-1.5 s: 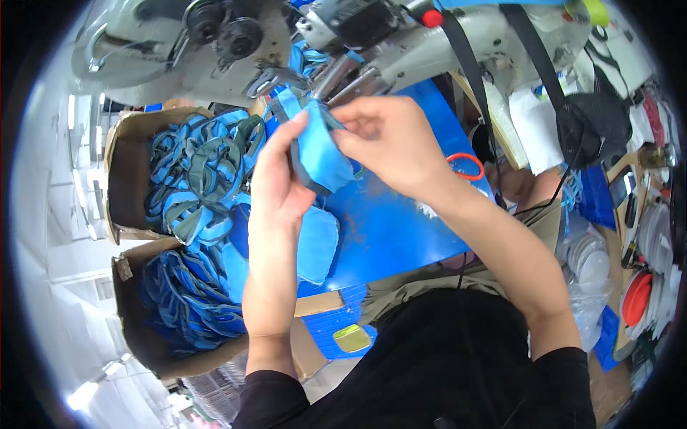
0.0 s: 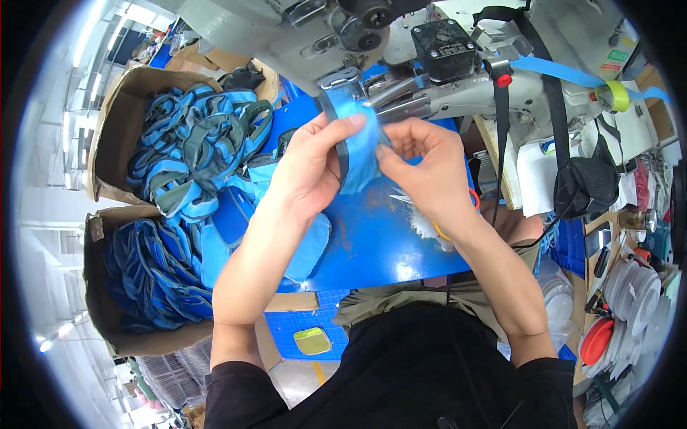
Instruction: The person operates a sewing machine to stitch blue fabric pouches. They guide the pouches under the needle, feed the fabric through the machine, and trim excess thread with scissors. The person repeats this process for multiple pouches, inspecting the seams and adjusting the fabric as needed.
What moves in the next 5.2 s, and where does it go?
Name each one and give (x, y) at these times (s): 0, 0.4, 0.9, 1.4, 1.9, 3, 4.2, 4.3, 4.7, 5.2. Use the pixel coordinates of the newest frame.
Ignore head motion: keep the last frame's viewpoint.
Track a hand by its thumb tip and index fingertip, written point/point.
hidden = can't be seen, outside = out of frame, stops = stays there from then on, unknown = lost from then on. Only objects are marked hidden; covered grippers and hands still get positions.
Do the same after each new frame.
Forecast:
blue pouch with grey trim: (352, 137) (349, 148) (348, 146) (352, 142) (344, 139) (345, 140) (363, 145) (364, 147) (369, 152) (376, 156)
left hand: (356, 120)/(361, 111) (335, 124)/(348, 119) (363, 143)/(368, 137) (366, 144)/(375, 140) (353, 125)/(361, 121) (348, 135)/(346, 116) (377, 120)/(363, 98) (376, 117)/(362, 96) (378, 116)/(360, 94) (376, 133)/(359, 113)
right hand: (380, 154)/(381, 141) (376, 153)/(381, 126) (379, 154)/(383, 130) (382, 154)/(385, 136) (360, 142)/(372, 133) (365, 150)/(363, 137) (374, 150)/(377, 140) (375, 146)/(378, 133) (376, 150)/(378, 135) (398, 150)/(395, 135)

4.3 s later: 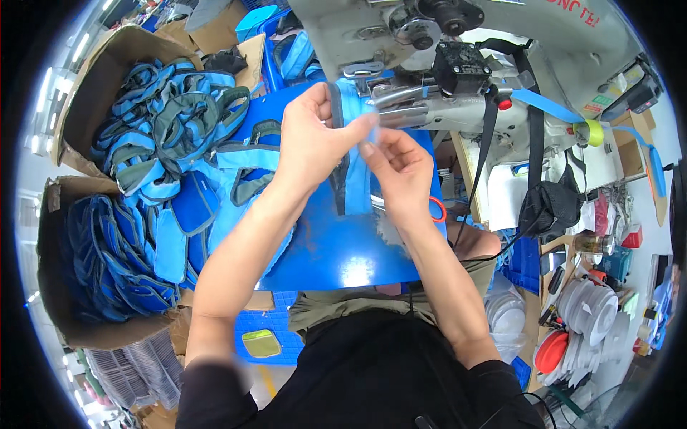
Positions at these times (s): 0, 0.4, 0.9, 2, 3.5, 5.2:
blue pouch with grey trim: (353, 147) (357, 152) (366, 157) (367, 157) (342, 101) (328, 238)
red and yellow handled scissors: (416, 210) (416, 210) (416, 210) (416, 210) (416, 210) (406, 247)
left hand: (372, 119)/(360, 96) (373, 119)/(358, 94) (371, 134)/(355, 113) (343, 103)/(347, 107) (365, 119)/(365, 115) (277, 210)/(306, 199)
right hand: (364, 147)/(367, 135) (365, 151)/(368, 137) (390, 153)/(386, 140) (384, 145)/(384, 135) unknown

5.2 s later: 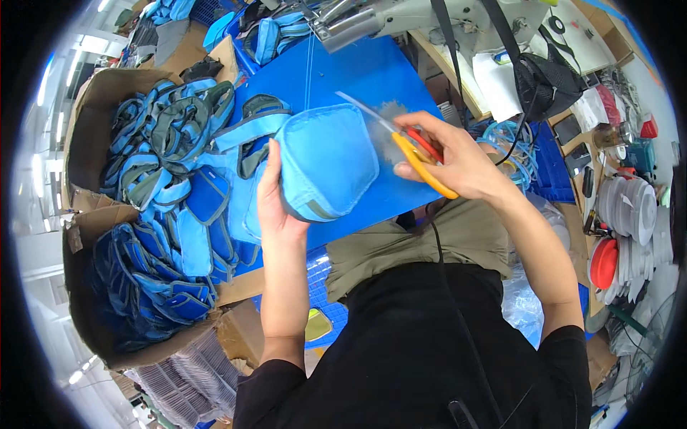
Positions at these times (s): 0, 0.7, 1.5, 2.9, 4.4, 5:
blue pouch with grey trim: (326, 161) (333, 191) (393, 243) (389, 237) (402, 222) (391, 216)
left hand: (269, 147)/(295, 131) (303, 160)/(292, 149) (350, 220)/(379, 219) (335, 246)/(362, 233) (358, 212)/(387, 215) (360, 204)/(374, 227)
right hand: (399, 173)/(401, 127) (381, 154)/(378, 133) (388, 186)/(412, 190) (378, 194)/(403, 214) (421, 171)/(453, 179) (411, 176)/(429, 184)

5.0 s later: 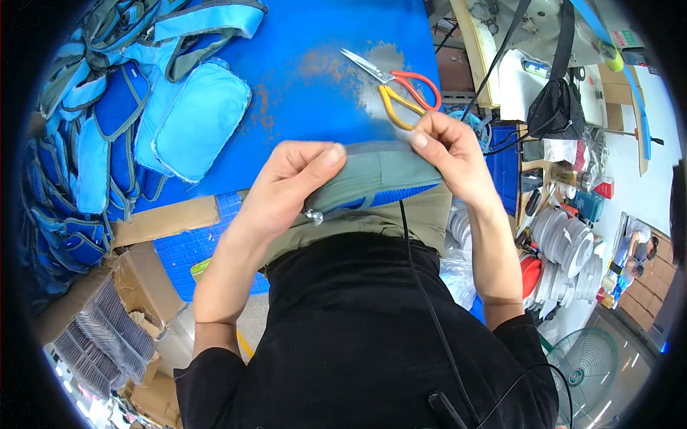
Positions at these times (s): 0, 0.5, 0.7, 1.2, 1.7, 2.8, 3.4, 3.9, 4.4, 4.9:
blue pouch with grey trim: (370, 178) (385, 160) (382, 178) (386, 178) (398, 183) (392, 171) (359, 137) (353, 116) outside outside
light blue and grey zippered fabric loop: (209, 28) (209, 28) (209, 28) (209, 28) (209, 28) (209, 28) (209, 28) (209, 28) (209, 28) outside
left hand: (337, 151)/(343, 186) (322, 137)/(323, 123) (317, 155)/(329, 143) (313, 167)/(351, 159) (318, 177)/(359, 164) (313, 134)/(349, 132) (270, 132)/(272, 113) (279, 118)/(280, 96) outside unknown
right hand: (411, 136)/(423, 153) (455, 111)/(432, 117) (455, 115)/(436, 118) (454, 110)/(445, 112) (480, 122)/(475, 138) (456, 119)/(435, 117) (441, 132)/(454, 143) (421, 127)/(440, 141) (397, 145)/(399, 136) (397, 153)/(401, 149)

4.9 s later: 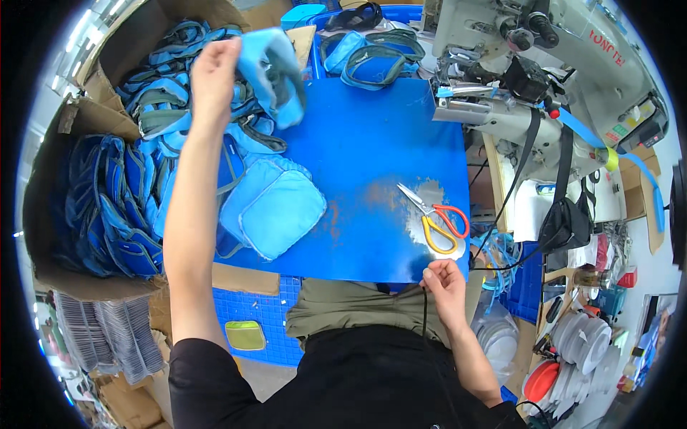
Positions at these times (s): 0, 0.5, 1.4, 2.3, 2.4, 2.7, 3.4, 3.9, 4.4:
light blue and grey zippered fabric loop: (270, 75) (359, 195) (359, 229) (338, 226) (339, 227) (341, 223) (353, 235) stops
left hand: (237, 41)/(241, 46) (364, 220)/(367, 197) (319, 181)/(338, 176) (268, 164)/(280, 147) (269, 164)/(281, 147) (272, 172)/(309, 161) (329, 197)/(344, 176) (324, 201)/(339, 177) (317, 211)/(340, 189)
right hand: (427, 270)/(431, 267) (355, 238)/(373, 207) (372, 293)/(372, 283) (409, 294)/(418, 290) (408, 292)/(417, 287) (402, 283)/(411, 282) (386, 270)/(398, 245) (385, 271)/(394, 263) (391, 260)/(407, 265)

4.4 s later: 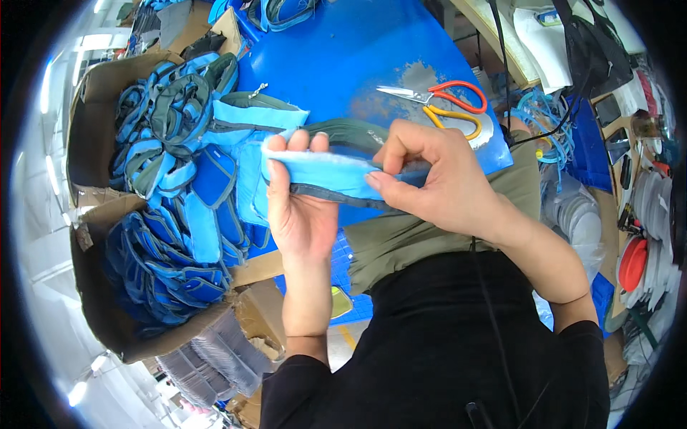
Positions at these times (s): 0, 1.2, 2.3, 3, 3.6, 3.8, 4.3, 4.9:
light blue and grey zippered fabric loop: (341, 168) (384, 191) (392, 223) (391, 227) (398, 236) (399, 236) (392, 244) (329, 247)
blue pouch panel with light blue lining: (258, 191) (258, 191) (258, 191) (273, 183) (269, 172) (246, 181) (241, 164) (263, 218)
left hand: (264, 170)/(279, 133) (372, 199)/(358, 200) (390, 237)/(383, 232) (304, 214)/(300, 196) (287, 205)/(287, 188) (225, 208)/(223, 189) (221, 207)/(216, 176) (325, 175)/(340, 154)
right hand: (376, 180)/(401, 177) (401, 193)/(406, 180) (419, 229)/(420, 224) (432, 245)/(416, 243) (427, 266)/(422, 263) (427, 264)/(424, 263) (424, 271)/(419, 270) (347, 255)/(335, 253)

